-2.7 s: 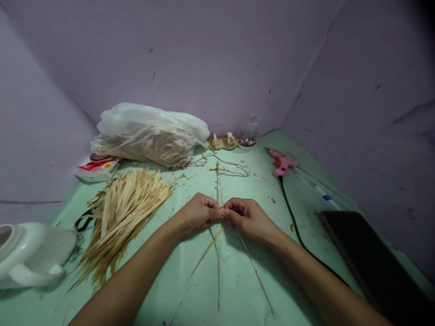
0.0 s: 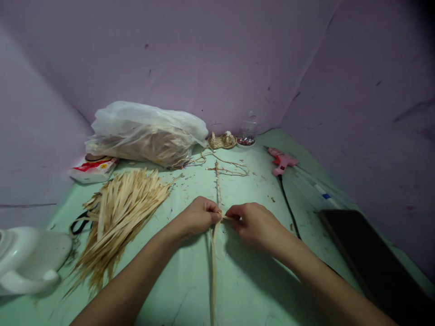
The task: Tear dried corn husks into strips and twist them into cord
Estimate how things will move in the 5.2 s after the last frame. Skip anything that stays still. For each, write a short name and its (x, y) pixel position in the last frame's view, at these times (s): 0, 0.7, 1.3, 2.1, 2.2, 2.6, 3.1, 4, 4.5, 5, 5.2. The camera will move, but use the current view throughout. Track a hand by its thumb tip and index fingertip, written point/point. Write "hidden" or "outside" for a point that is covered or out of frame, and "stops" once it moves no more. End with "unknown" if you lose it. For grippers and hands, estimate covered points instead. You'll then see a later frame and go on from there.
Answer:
right hand: (237, 224)/(228, 224) (221, 219)/(225, 221) (223, 217)/(227, 221) (229, 222)/(226, 225) (232, 223)/(228, 225) (233, 231)/(230, 235) (237, 218)/(236, 223) (225, 225)/(227, 227) (225, 223)/(228, 226) stops

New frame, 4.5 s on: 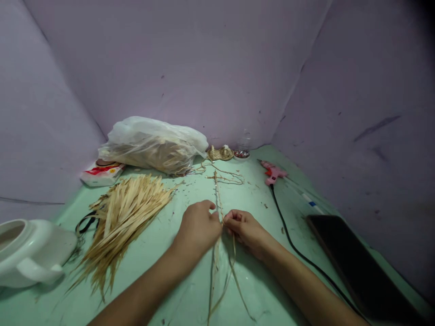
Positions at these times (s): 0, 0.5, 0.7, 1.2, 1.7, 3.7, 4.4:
left hand: (223, 225)/(223, 221) (221, 222)/(221, 227) (224, 222)/(223, 227) (223, 226)/(222, 226) (223, 228)/(222, 228) (232, 250)/(235, 250) (221, 230)/(223, 233)
right hand: (223, 223)/(226, 225) (224, 221)/(228, 225) (224, 222)/(227, 224) (227, 223)/(228, 228) (229, 236)/(226, 238) (225, 227)/(227, 227) (227, 226)/(225, 230)

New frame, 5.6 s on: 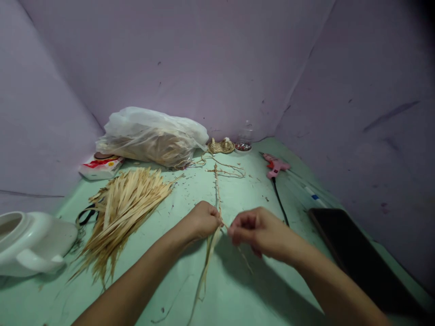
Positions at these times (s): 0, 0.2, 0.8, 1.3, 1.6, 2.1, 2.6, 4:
left hand: (220, 226)/(219, 229) (220, 226)/(218, 229) (215, 225)/(214, 231) (235, 263)/(239, 266) (219, 221)/(223, 216) (212, 220)/(214, 211) (216, 225)/(215, 229) (221, 228)/(221, 231)
right hand: (228, 235)/(230, 241) (223, 217)/(220, 214) (219, 222)/(225, 225) (221, 222)/(226, 224) (217, 218)/(223, 224) (218, 219)/(225, 225) (221, 224)/(224, 226) (231, 227)/(236, 240)

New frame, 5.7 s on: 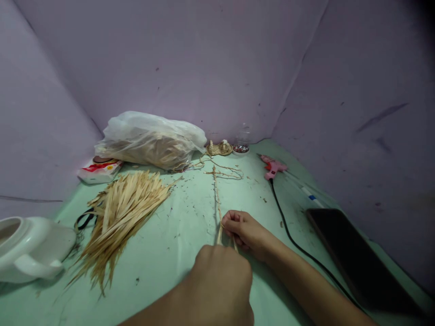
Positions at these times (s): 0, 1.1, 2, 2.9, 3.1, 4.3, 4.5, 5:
right hand: (223, 225)/(226, 227) (229, 229)/(224, 232) (231, 276)/(231, 285) (222, 229)/(224, 228) (222, 229)/(224, 229) (227, 228)/(227, 231) (234, 230)/(229, 233) (230, 251)/(224, 251)

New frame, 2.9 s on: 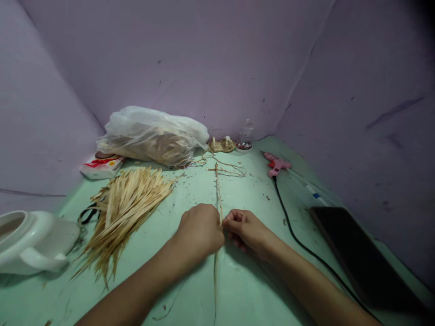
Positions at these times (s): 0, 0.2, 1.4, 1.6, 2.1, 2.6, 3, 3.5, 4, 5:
left hand: (216, 229)/(217, 234) (220, 245)/(227, 243) (225, 228)/(221, 229) (224, 230)/(224, 231) (225, 231)/(227, 231) (223, 230)/(225, 231) (216, 229)/(217, 234) (162, 187)/(161, 189) (144, 192)/(151, 193) (133, 203)/(135, 202)
right hand: (224, 226)/(227, 225) (224, 226)/(226, 226) (229, 225)/(229, 228) (236, 227)/(232, 230) (232, 248)/(226, 248) (224, 226)/(224, 230) (225, 226)/(229, 228) (221, 226)/(227, 230) (219, 226)/(226, 231) (218, 224)/(228, 233)

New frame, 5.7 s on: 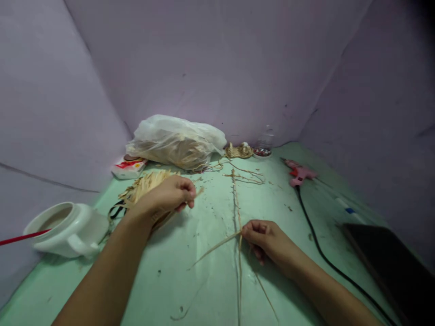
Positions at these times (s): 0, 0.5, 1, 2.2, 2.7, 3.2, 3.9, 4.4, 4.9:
dried corn husk strip: (178, 207) (221, 241) (221, 244) hidden hidden hidden hidden hidden hidden
left hand: (195, 201)/(193, 202) (238, 230)/(234, 235) (239, 233)/(237, 244) (255, 260)/(252, 265) (247, 239)/(252, 242) (244, 235)/(244, 240) (250, 234)/(240, 234) (250, 235)/(241, 237) (249, 234)/(244, 239)
right hand: (239, 232)/(248, 240) (241, 232)/(249, 238) (241, 232)/(248, 237) (242, 231)/(248, 236) (242, 231)/(249, 237) (244, 234)/(250, 238) (248, 240)/(250, 237) stops

